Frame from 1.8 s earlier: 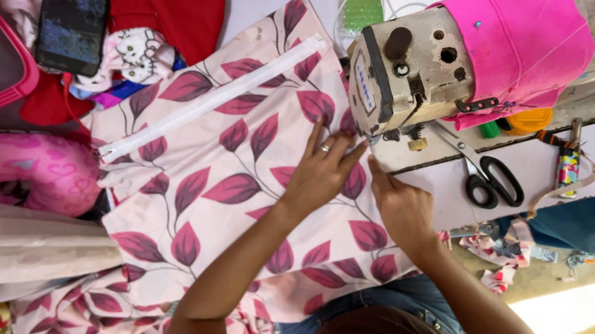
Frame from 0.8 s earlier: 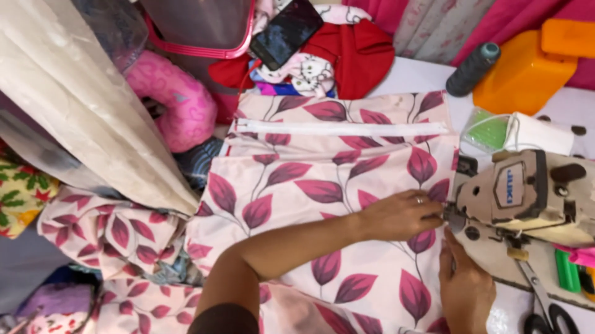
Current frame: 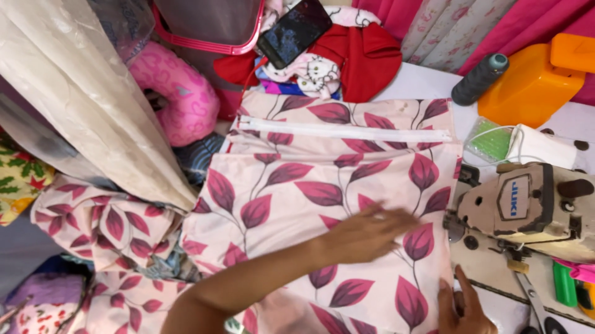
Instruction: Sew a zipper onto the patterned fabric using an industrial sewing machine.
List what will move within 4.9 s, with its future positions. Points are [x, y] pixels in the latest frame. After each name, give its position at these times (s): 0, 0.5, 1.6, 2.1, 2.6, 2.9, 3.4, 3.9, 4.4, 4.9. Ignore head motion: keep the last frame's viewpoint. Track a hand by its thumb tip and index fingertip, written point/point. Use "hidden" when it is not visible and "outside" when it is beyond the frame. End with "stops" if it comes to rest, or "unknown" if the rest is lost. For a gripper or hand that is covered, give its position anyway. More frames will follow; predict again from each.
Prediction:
pink leaf-patterned fabric with white zipper: [325, 212] [329, 204] [337, 200] [334, 203] [329, 205] [327, 205] [331, 210] [329, 210] [335, 213] [340, 209]
left hand: [397, 243]/[424, 225] [274, 203]/[263, 166] [341, 223]/[332, 192] [454, 321]/[423, 325] [433, 332]/[418, 325] [433, 333]/[417, 327] outside outside [433, 243]/[447, 243] [433, 251]/[449, 248]
right hand: [443, 285]/[457, 270] [441, 309]/[445, 313] unknown

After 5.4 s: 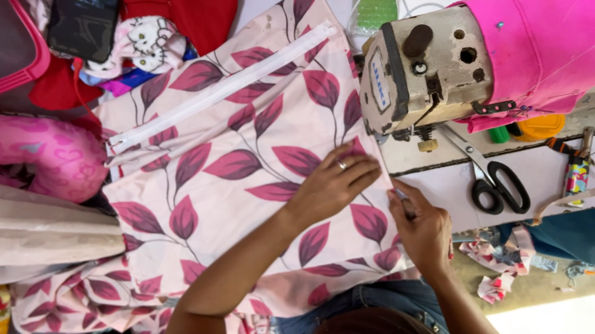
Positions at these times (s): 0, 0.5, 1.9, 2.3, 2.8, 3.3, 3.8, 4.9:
pink leaf-patterned fabric with white zipper: [257, 176] [258, 175] [274, 174] stops
left hand: [367, 176]/[379, 172] [372, 178]/[378, 175] [380, 159]/[379, 160] [380, 159]/[380, 155] [384, 171]/[385, 167] [386, 174]/[390, 168] [383, 167]/[387, 165] [382, 168]/[383, 168]
right hand: [391, 198]/[393, 181] [393, 198]/[390, 182] [398, 212]/[391, 189] [400, 209]/[391, 192] stops

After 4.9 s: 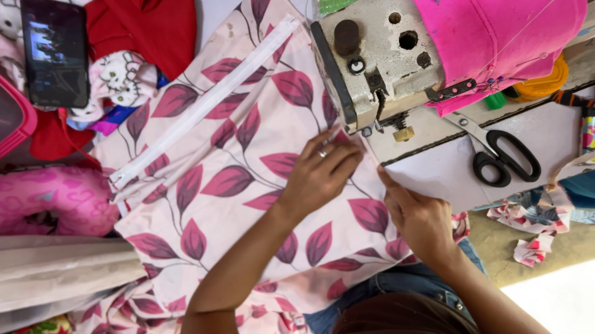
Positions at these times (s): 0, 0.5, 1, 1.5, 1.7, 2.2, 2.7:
left hand: [358, 158]/[361, 157] [358, 157]/[364, 151] [358, 155]/[367, 149] [358, 158]/[367, 148] [358, 156]/[364, 149] [357, 160]/[367, 154] [343, 151]/[351, 145]
right hand: [394, 193]/[381, 177] [394, 193]/[380, 176] [395, 191]/[381, 175] [396, 188]/[382, 172] [396, 187]/[381, 170] [393, 186]/[377, 168] [395, 187]/[377, 162]

